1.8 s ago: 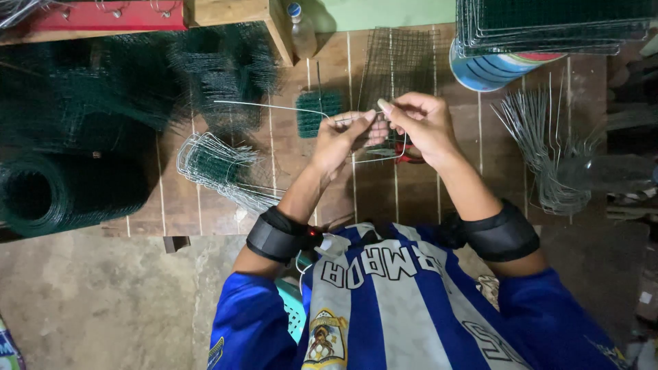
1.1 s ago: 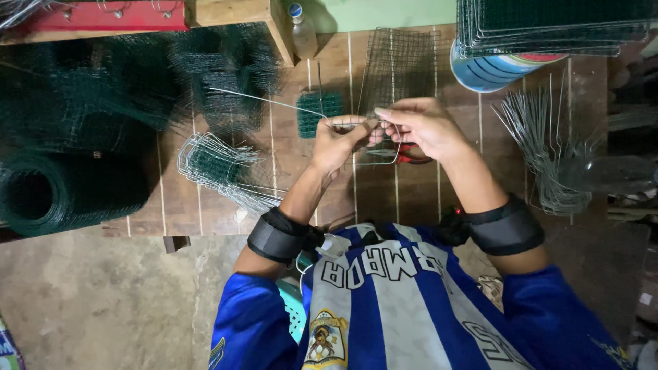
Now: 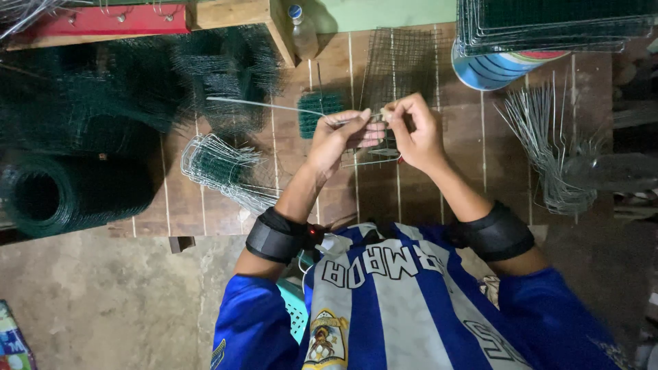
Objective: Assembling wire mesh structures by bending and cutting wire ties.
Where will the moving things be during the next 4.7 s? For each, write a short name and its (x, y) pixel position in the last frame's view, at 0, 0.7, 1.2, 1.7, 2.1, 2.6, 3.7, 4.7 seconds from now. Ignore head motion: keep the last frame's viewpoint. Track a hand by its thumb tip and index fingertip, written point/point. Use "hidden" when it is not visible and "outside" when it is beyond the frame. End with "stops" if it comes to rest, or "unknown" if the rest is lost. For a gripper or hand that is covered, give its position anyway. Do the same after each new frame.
bent wire frame with mesh panel: (370, 138) (381, 119) (388, 122) (380, 114) (359, 97) (350, 90) (285, 100) (255, 108)
red-handled needle-nose pliers: (399, 155) (399, 155) (399, 155) (399, 155) (396, 156) (397, 158) (336, 142) (302, 153)
left hand: (364, 113)/(375, 115) (352, 137)/(350, 120) (359, 162)/(371, 122) (357, 158)/(359, 122) (342, 139)/(340, 101) (338, 132)/(332, 96) (298, 136)/(273, 110) (280, 142)/(250, 123)
right hand: (391, 114)/(398, 115) (406, 92)/(413, 87) (412, 89)/(422, 80) (430, 80)/(424, 79) (404, 178)/(411, 159) (410, 174)/(404, 160) (354, 146)/(363, 146) (320, 153)/(334, 147)

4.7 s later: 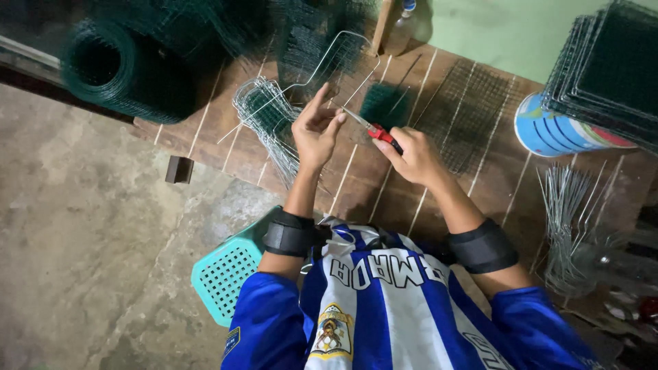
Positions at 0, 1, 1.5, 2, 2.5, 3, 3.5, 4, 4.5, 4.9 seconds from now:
bent wire frame with mesh panel: (338, 74) (361, 80) (366, 84) (369, 89) (373, 91) (372, 87) (379, 90) (381, 93) (380, 96) (376, 96)
red-handled needle-nose pliers: (376, 132) (380, 142) (380, 136) (376, 135) (377, 138) (378, 142) (381, 140) (382, 145) stops
left hand: (344, 116)/(327, 85) (355, 125)/(343, 92) (355, 136)/(344, 94) (352, 148)/(347, 100) (355, 149)/(349, 99) (360, 145)/(347, 98) (363, 146)/(353, 101) (364, 140)/(358, 105) stops
right hand: (378, 142)/(391, 143) (373, 160)/(383, 151) (379, 151)/(378, 137) (380, 143)/(382, 133) (382, 143)/(383, 130) (381, 150)/(382, 138) (383, 148)/(387, 135) (382, 157)/(383, 140) (382, 163)/(380, 150) (382, 166)/(377, 157)

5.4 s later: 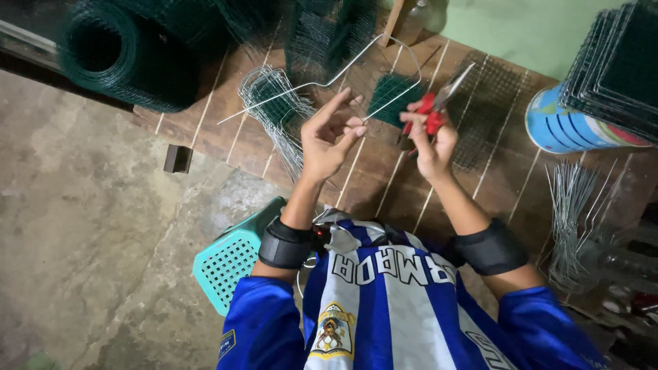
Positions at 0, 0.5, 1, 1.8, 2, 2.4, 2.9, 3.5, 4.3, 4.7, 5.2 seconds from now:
bent wire frame with mesh panel: (374, 79) (378, 94) (359, 113) (322, 107) (322, 108) (323, 111) (327, 113) (332, 118) (338, 122) stops
red-handled needle-nose pliers: (432, 109) (433, 100) (414, 106) (377, 134) (377, 135) (379, 138) (379, 140) (383, 135) (383, 136) (385, 137) (389, 141)
left hand: (362, 129)/(348, 90) (367, 136)/(334, 92) (373, 141)/(373, 113) (342, 122)/(333, 98) (341, 123)/(334, 103) (343, 126)/(337, 105) (345, 133)/(341, 109) (345, 148)/(346, 117) (345, 153)/(351, 127) (353, 157)/(359, 131) (361, 145)/(361, 123)
right hand: (414, 125)/(407, 120) (413, 111)/(409, 109) (398, 123)/(397, 127) (369, 152)/(383, 146) (371, 153)/(382, 147) (372, 154)/(382, 150) (371, 158)/(379, 153) (380, 148)/(383, 130) (380, 142)/(383, 131) (377, 142)/(384, 127) (388, 146)/(390, 140)

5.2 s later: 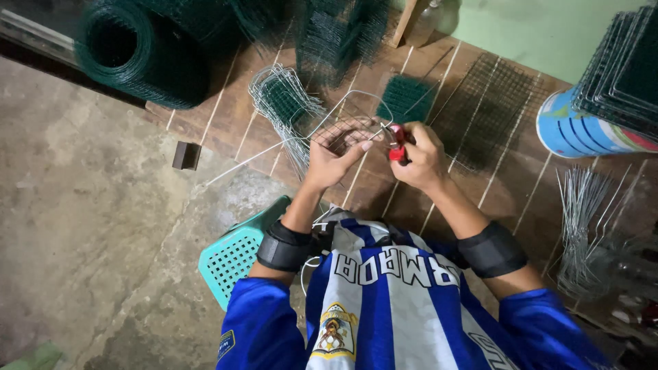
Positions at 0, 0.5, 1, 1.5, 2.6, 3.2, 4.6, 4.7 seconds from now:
bent wire frame with mesh panel: (350, 123) (348, 122) (342, 122) (339, 128) (341, 124) (342, 118) (368, 135) (368, 135)
red-handled needle-nose pliers: (396, 142) (394, 141) (394, 141) (392, 143) (393, 148) (401, 140) (409, 131) (418, 123)
left hand: (368, 145)/(368, 123) (366, 145)/(363, 125) (362, 142)/(361, 122) (361, 136)/(356, 123) (365, 137)/(362, 122) (362, 136)/(358, 112) (345, 119)/(343, 108) (346, 118)/(344, 106)
right hand: (395, 147)/(397, 141) (391, 149)/(391, 135) (389, 151)/(392, 138) (386, 154)/(395, 151) (384, 163)/(397, 163) (391, 155)/(393, 152) (390, 150)/(395, 149) (396, 143)/(397, 142)

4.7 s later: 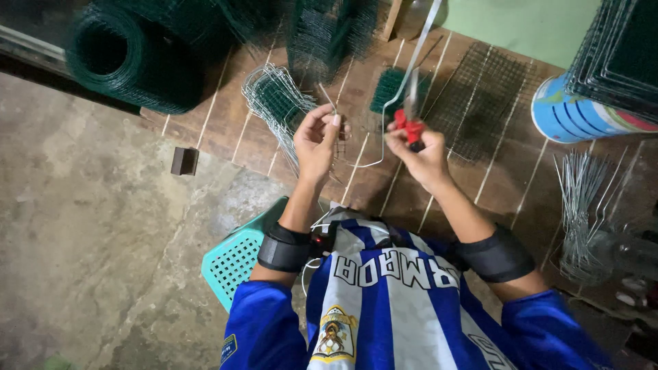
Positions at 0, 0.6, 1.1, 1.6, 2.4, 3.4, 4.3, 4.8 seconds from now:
bent wire frame with mesh panel: (360, 136) (370, 126) (347, 112) (330, 97) (340, 96) (335, 99) (333, 94) (330, 88)
red-handled needle-nose pliers: (409, 121) (444, 100) (438, 92) (405, 131) (405, 131) (405, 140) (408, 136) (407, 126)
left hand: (337, 120)/(334, 108) (345, 131)/(342, 105) (365, 132)/(356, 95) (347, 117)/(338, 85) (351, 118)/(351, 96) (356, 113)/(360, 100) (352, 112)/(352, 100) (345, 108)/(350, 96)
right hand: (388, 143)/(390, 141) (417, 109)/(418, 109) (411, 99)/(407, 94) (400, 148)/(397, 142) (398, 143)/(407, 144) (396, 156)/(398, 153) (398, 157)/(402, 151) (398, 140)/(407, 130)

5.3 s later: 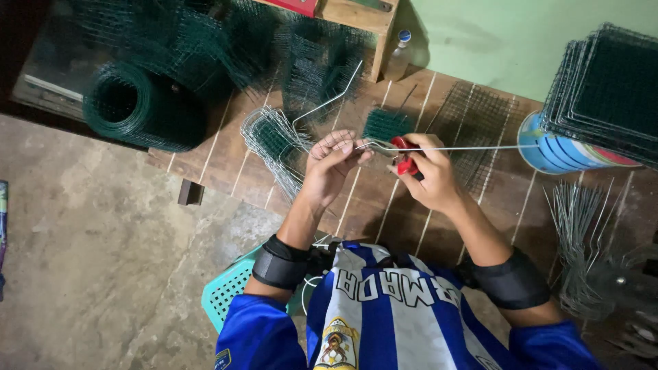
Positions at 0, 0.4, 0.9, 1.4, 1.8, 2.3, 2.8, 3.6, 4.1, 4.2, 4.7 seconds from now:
bent wire frame with mesh panel: (331, 127) (334, 127) (340, 140) (348, 152) (352, 156) (358, 169) (344, 147) (340, 135) (347, 145) (350, 147) (358, 156)
red-handled needle-nose pliers: (402, 156) (407, 160) (408, 166) (412, 172) (412, 172) (414, 178) (406, 172) stops
left hand: (347, 145)/(352, 135) (352, 145)/(355, 134) (362, 151)/(366, 142) (367, 157)/(369, 147) (365, 156)/(369, 147) (367, 161)/(370, 153) (361, 150)/(361, 139) (358, 145)/(356, 136) (367, 149)/(361, 139) (366, 149)/(361, 143) (369, 153)/(367, 143)
right hand: (393, 168)/(403, 152) (395, 175)/(409, 167) (397, 180)/(413, 178) (401, 186)/(412, 182) (402, 187)/(414, 182) (403, 191)/(407, 188) (396, 188)/(405, 185) (397, 186)/(407, 187) (396, 188)/(404, 187) (395, 190)/(400, 190) (396, 186)/(408, 190)

